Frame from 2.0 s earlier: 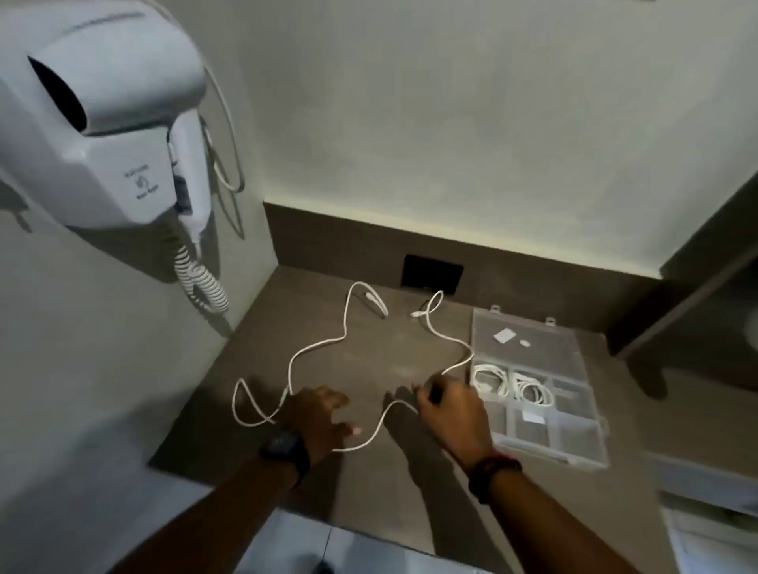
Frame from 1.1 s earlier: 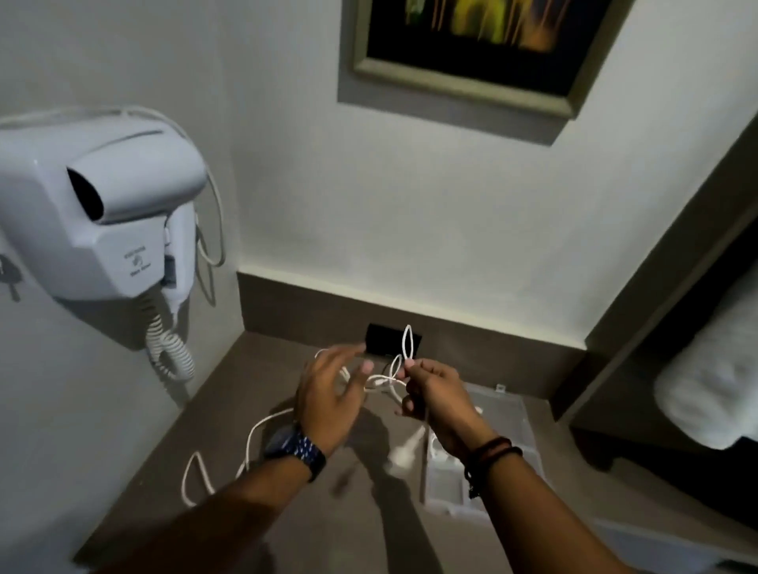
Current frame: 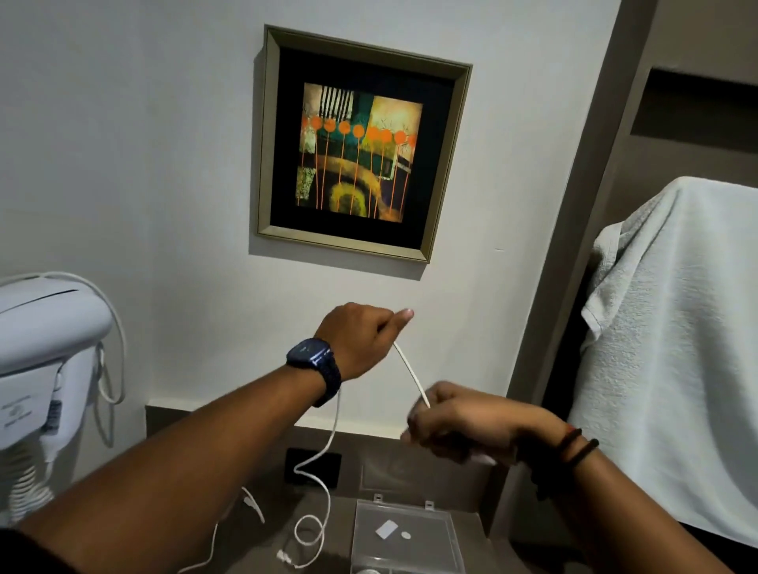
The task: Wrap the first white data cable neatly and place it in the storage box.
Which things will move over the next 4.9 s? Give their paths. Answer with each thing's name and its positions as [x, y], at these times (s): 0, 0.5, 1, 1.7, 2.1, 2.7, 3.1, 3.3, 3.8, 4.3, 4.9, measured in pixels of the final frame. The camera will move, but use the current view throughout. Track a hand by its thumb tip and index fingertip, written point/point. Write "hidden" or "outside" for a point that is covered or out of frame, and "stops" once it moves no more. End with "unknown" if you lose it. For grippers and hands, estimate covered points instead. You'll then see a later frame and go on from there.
white data cable: [336, 408] [424, 318] [406, 354] [415, 355] [554, 263] [548, 243] [470, 357] [445, 360] [479, 320] [465, 338] [470, 363]
left hand: [410, 311]/[374, 344] [418, 296]/[380, 341] [420, 298]/[409, 346] [399, 298]/[375, 346] [416, 326]/[384, 374] [418, 330]/[385, 380] [413, 347]/[399, 363] [412, 338]/[403, 352] [437, 380]/[460, 402] [438, 383]/[434, 429] [442, 353]/[458, 361]
right hand: [404, 438]/[438, 437] [455, 272]/[481, 286] [420, 299]/[459, 346] [437, 313]/[465, 391] [516, 222]/[510, 266] [515, 223]/[509, 238] [436, 341]/[483, 403] [425, 351]/[476, 405] [436, 335]/[412, 312] [402, 398]/[412, 318] [499, 376]/[455, 379]

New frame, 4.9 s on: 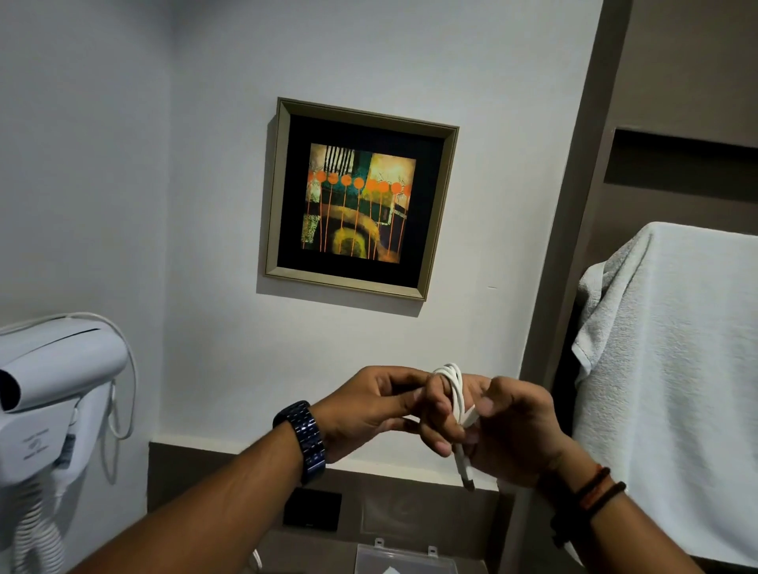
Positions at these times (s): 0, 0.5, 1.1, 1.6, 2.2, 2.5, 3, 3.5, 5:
white data cable: [454, 396] [445, 402] [422, 417] [417, 455] [417, 542] outside outside outside outside
left hand: [430, 387]/[446, 395] [428, 398]/[441, 402] [408, 410]/[417, 414] [408, 444]/[413, 444] [409, 529]/[410, 530] [384, 573]/[387, 571] outside outside outside
right hand: [476, 408]/[438, 411] [450, 432]/[425, 419] [446, 406]/[438, 386] [437, 437]/[422, 440] [427, 544]/[433, 552] outside outside outside outside

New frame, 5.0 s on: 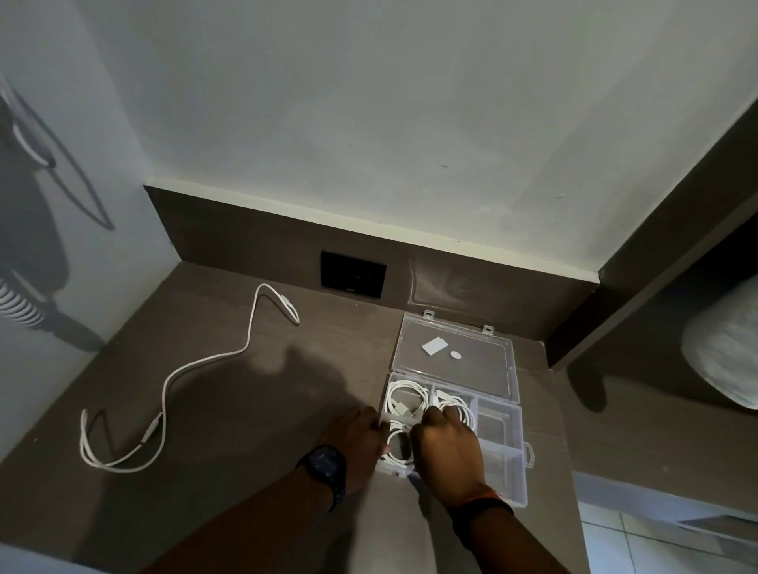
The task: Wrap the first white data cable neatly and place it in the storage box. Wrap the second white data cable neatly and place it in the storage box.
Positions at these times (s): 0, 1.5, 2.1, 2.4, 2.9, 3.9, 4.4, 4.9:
white data cable: [175, 374] [135, 248] hidden hidden hidden hidden hidden hidden
left hand: [383, 438]/[380, 424] [291, 121]/[283, 152] unknown
right hand: [424, 482]/[426, 465] [252, 204]/[316, 219] unknown

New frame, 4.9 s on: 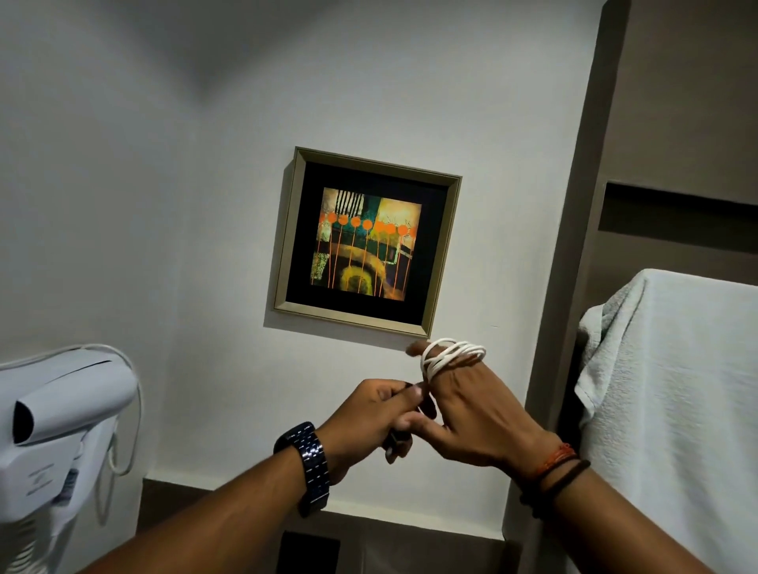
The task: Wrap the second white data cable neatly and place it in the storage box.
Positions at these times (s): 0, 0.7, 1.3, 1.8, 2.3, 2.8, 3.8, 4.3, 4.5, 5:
white data cable: [450, 356] [449, 398] [438, 407] [443, 420] [438, 433] [428, 486] outside outside outside outside
left hand: [426, 382]/[434, 422] [430, 383]/[446, 385] [414, 391]/[427, 394] [423, 405]/[429, 413] [419, 413]/[425, 418] [413, 452]/[415, 455] outside outside outside outside
right hand: [394, 406]/[423, 386] [483, 422]/[421, 404] [440, 403]/[425, 408] [462, 412]/[479, 397] [455, 419]/[458, 405] [435, 481]/[436, 487] outside outside outside outside

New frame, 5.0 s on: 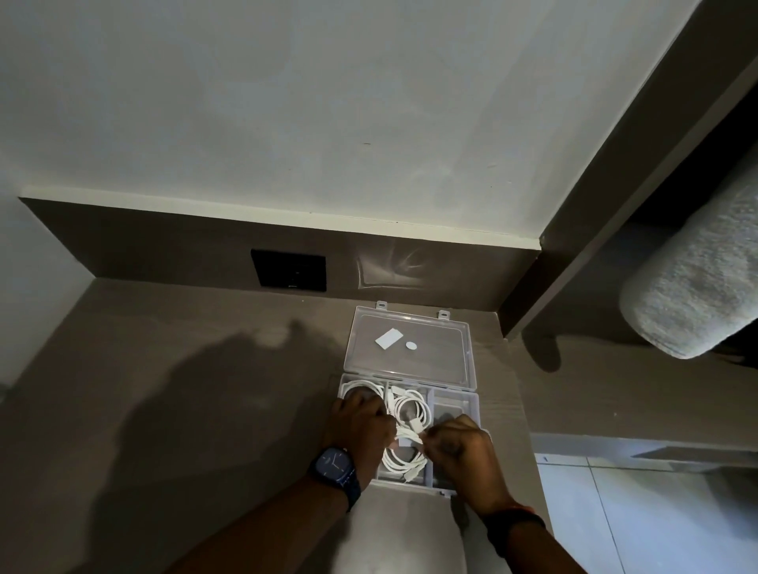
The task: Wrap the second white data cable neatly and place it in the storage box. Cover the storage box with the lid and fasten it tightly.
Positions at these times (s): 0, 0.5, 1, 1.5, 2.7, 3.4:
clear plastic storage box with hinged lid: [410, 399] [410, 399] [410, 399] [384, 379] [384, 437] [382, 315]
left hand: [387, 455]/[377, 445] [385, 432]/[379, 427] [389, 415]/[374, 417] [369, 344]/[355, 332] [341, 450]/[360, 409] [356, 363]/[367, 336]
right hand: [416, 450]/[423, 452] [424, 485]/[432, 476] [418, 427]/[428, 441] [441, 358]/[484, 341] [421, 473]/[418, 407] [422, 373]/[424, 326]

